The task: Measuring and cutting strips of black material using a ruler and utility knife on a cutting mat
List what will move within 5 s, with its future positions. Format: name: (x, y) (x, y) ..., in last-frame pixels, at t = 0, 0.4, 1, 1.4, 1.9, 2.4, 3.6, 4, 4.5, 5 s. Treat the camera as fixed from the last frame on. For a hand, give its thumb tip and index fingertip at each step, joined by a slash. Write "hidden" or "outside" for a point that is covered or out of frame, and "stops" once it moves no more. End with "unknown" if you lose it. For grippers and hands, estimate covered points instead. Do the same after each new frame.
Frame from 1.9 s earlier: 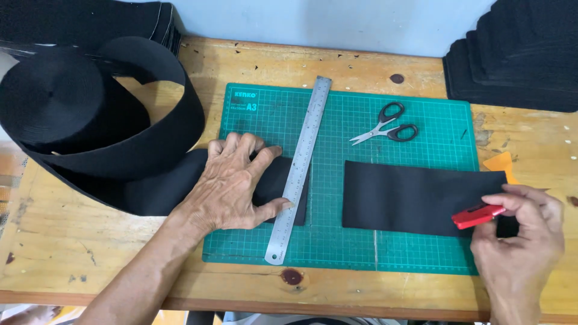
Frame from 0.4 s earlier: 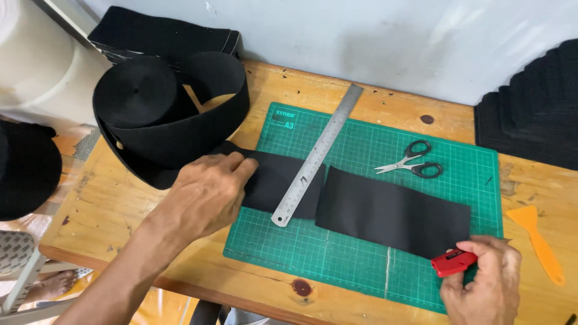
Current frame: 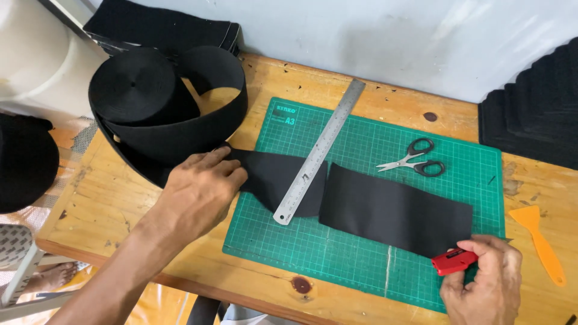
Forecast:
steel ruler: (322, 149) (264, 97) (291, 87) (321, 107) (370, 166) (397, 163) stops
cut black fabric rectangle: (396, 211) (397, 210) (395, 210) (393, 212) (393, 212) (391, 214) (390, 215) (381, 204) (388, 207) (410, 230)
roll of black material: (164, 113) (161, 108) (159, 100) (178, 103) (183, 101) (180, 100) (223, 110) (207, 103) (179, 96) (199, 97)
red utility knife: (461, 260) (460, 257) (458, 258) (456, 256) (458, 253) (458, 255) (525, 218) stops
left hand: (226, 183)/(236, 180) (236, 125)/(214, 80) (287, 123)/(237, 59) (305, 139)/(290, 126) (335, 212)/(337, 206) (243, 97)/(243, 86) (338, 182)/(335, 171) (324, 157)/(316, 134) (279, 117)/(266, 90) (303, 111)/(266, 68)
right hand: (460, 271)/(462, 242) (460, 270)/(464, 240) (460, 268)/(460, 240) (459, 266)/(460, 239) (463, 263)/(463, 239) (461, 263)/(462, 239) (455, 230)/(472, 207) (451, 226)/(459, 201) (455, 228)/(449, 203) (461, 251)/(466, 227)

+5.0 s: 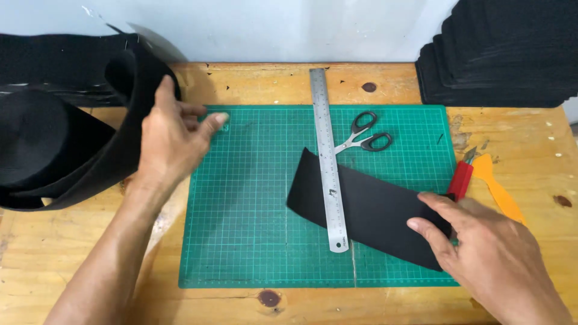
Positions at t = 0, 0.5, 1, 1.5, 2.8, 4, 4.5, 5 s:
steel ruler: (327, 153) (327, 153) (328, 150) (299, 139) (281, 135) stops
cut black fabric rectangle: (368, 210) (371, 210) (376, 224) (472, 185) (341, 158) (336, 160) (326, 209) (326, 249)
roll of black material: (72, 135) (114, 137) stops
black-handled scissors: (361, 138) (377, 136) (415, 141) stops
left hand: (226, 115)/(173, 76) (314, 166)/(299, 139) (349, 190)/(326, 146) (292, 168)/(287, 139) (318, 201)/(291, 148) (298, 184)/(294, 174) (293, 180)/(306, 171) (294, 162)/(297, 134)
right hand: (418, 222)/(420, 195) (378, 147)/(380, 136) (379, 208)/(376, 178) (506, 169)/(508, 158) (369, 185)/(383, 160) (400, 166)/(415, 150) (344, 211)/(340, 176) (343, 201)/(359, 209)

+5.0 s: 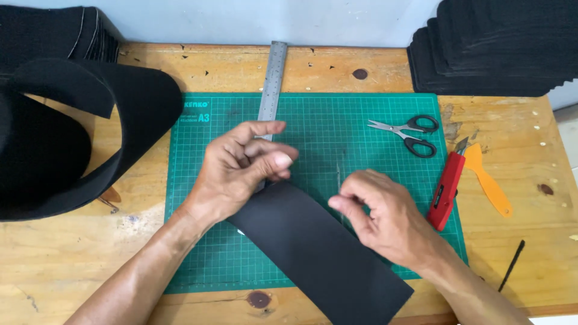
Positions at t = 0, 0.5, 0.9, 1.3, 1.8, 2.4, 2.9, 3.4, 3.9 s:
steel ruler: (266, 128) (266, 128) (266, 128) (266, 128) (266, 128) (264, 138) (267, 136) (253, 137) (269, 187)
cut black fabric rectangle: (318, 255) (325, 251) (338, 209) (331, 199) (323, 190) (335, 179) stops
left hand: (281, 160)/(283, 128) (290, 181)/(289, 153) (294, 184)/(293, 166) (286, 174)/(289, 158) (285, 171)/(284, 155) (266, 173)/(243, 128) (257, 174)/(238, 127) (236, 153)/(249, 156) (265, 192)/(273, 181)
right hand: (334, 200)/(350, 208) (318, 217)/(331, 211) (357, 171)/(382, 193) (367, 169)/(366, 172) (358, 182)/(359, 154) (356, 184)/(359, 163) (357, 186)/(359, 162) (359, 178)/(363, 159) (358, 175)/(364, 152)

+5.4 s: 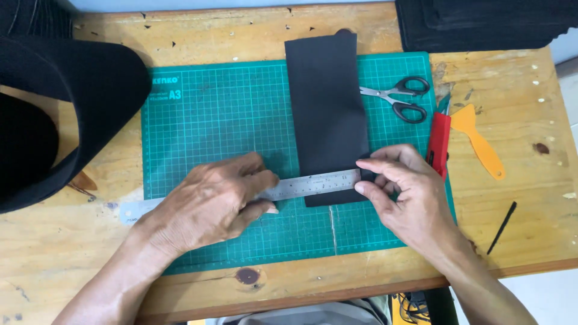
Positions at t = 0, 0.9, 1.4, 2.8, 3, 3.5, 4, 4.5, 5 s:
steel ruler: (246, 194) (247, 207) (249, 208) (253, 208) (252, 210) (252, 210) (254, 212) (255, 212) (257, 209)
left hand: (272, 207)/(269, 192) (279, 211)/(297, 189) (283, 211)/(298, 190) (291, 213)/(299, 194) (291, 213)/(300, 195) stops
right hand: (359, 184)/(358, 163) (358, 197)/(356, 178) (363, 205)/(360, 176) (364, 203)/(363, 178) (364, 203)/(363, 179) (364, 203)/(363, 179) (373, 205)/(364, 179) (370, 198)/(362, 181) (369, 194)/(362, 180)

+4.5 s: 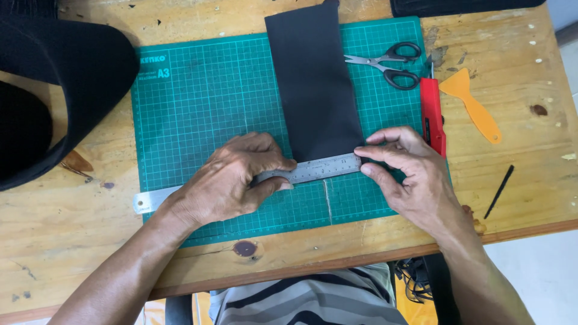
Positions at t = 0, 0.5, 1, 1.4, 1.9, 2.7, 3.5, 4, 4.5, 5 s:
red utility knife: (432, 114) (432, 114) (432, 114) (432, 114) (432, 114) (466, 120) (467, 216) (433, 218) (425, 218) (423, 217)
left hand: (289, 184)/(296, 169) (289, 183)/(296, 168) (289, 183)/(295, 169) (290, 185)/(296, 166) (333, 170)/(361, 164) (338, 166)/(361, 164) (338, 169)/(362, 164) (337, 168)/(362, 162) (336, 173)/(360, 163) (336, 172)/(358, 165)
right hand: (365, 165)/(356, 148) (364, 161)/(356, 147) (362, 161)/(355, 148) (361, 162)/(354, 149) (364, 165)/(355, 151) (470, 130)/(465, 106) (428, 200)/(441, 183) (396, 190)/(406, 180) (389, 191)/(394, 178) (386, 190)/(395, 179)

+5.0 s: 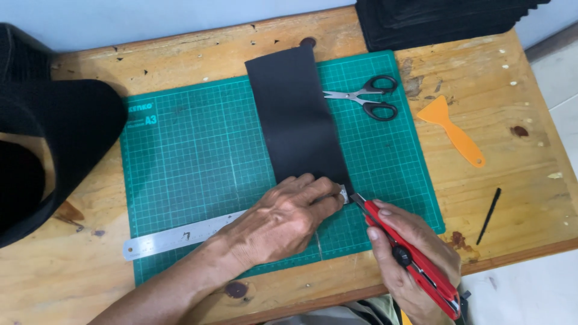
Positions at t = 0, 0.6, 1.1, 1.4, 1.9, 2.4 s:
red utility knife: (409, 255) (404, 255) (398, 258) (393, 262) (385, 264) (397, 273)
right hand: (371, 228)/(379, 217) (363, 228)/(375, 214) (360, 227)/(371, 215) (357, 230)/(367, 218) (357, 230)/(361, 221) (367, 238)/(370, 229)

